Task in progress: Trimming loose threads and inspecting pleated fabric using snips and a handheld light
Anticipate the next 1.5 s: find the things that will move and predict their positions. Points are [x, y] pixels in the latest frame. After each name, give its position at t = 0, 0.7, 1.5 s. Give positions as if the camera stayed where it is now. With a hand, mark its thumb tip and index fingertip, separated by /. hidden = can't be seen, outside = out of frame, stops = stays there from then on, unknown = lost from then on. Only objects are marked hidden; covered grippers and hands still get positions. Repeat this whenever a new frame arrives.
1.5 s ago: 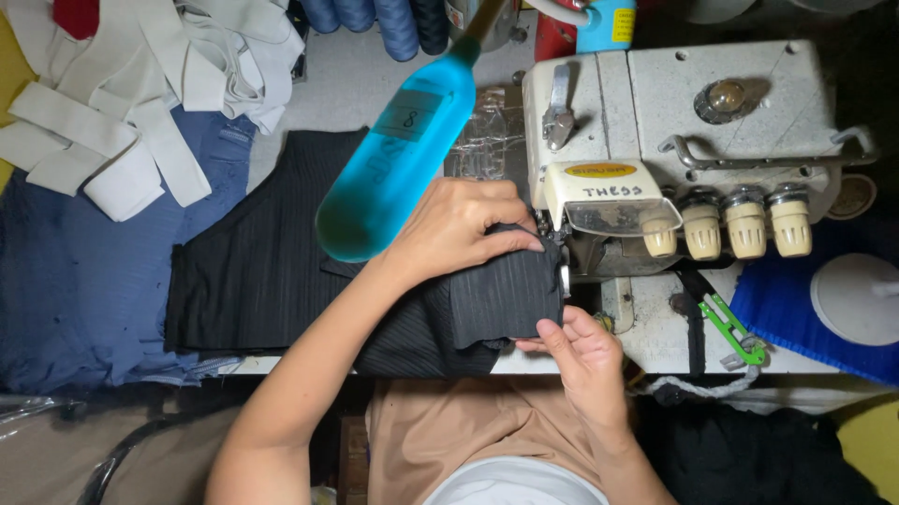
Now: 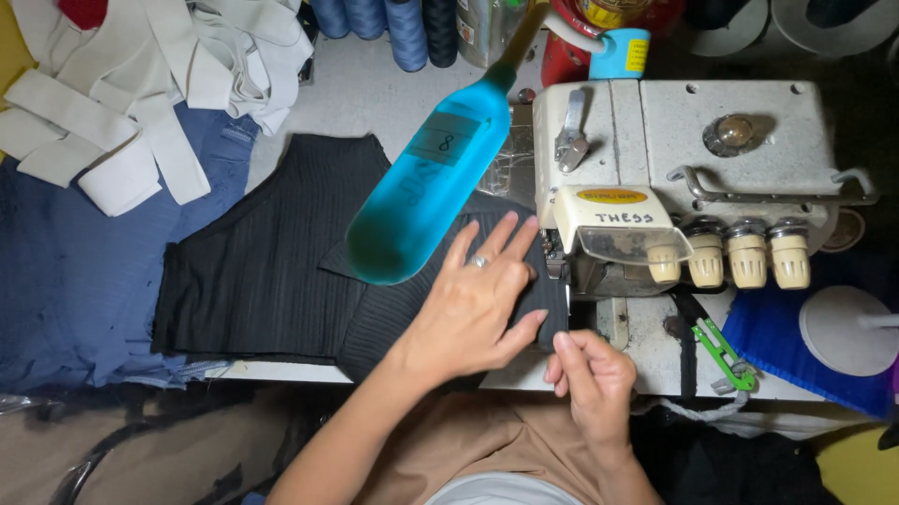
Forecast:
black pleated fabric piece: [457, 288] [411, 266] [392, 280]
green thread snips: [715, 345] [693, 345] [510, 292]
left hand: [541, 314]/[521, 284] [487, 188]/[478, 147] [412, 250]/[405, 260]
right hand: [561, 338]/[549, 365] [684, 357]/[707, 333] [525, 301]/[537, 276]

